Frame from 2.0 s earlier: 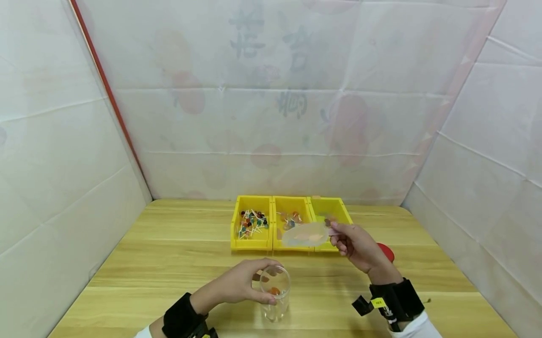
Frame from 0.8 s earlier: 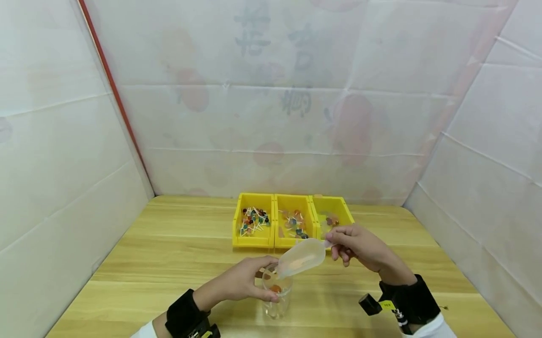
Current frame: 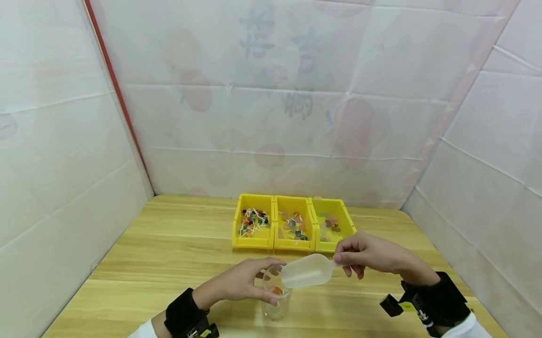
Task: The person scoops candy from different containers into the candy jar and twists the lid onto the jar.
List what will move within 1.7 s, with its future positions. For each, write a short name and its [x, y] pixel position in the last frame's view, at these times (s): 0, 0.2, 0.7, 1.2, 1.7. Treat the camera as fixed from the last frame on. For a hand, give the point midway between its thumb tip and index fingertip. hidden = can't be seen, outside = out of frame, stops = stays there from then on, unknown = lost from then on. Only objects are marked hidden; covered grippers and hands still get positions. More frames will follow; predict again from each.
translucent plastic scoop: [309, 270] [310, 260] [311, 230] [306, 235] [301, 235]
left hand: [286, 284] [284, 283] [272, 249] [250, 223] [238, 220]
right hand: [343, 265] [345, 257] [336, 242] [321, 243] [313, 240]

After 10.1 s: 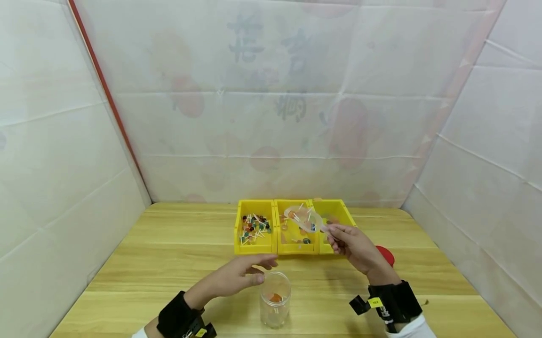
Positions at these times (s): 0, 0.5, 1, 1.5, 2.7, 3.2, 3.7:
translucent plastic scoop: hidden [302, 225] [301, 231] [301, 241] [303, 263] stops

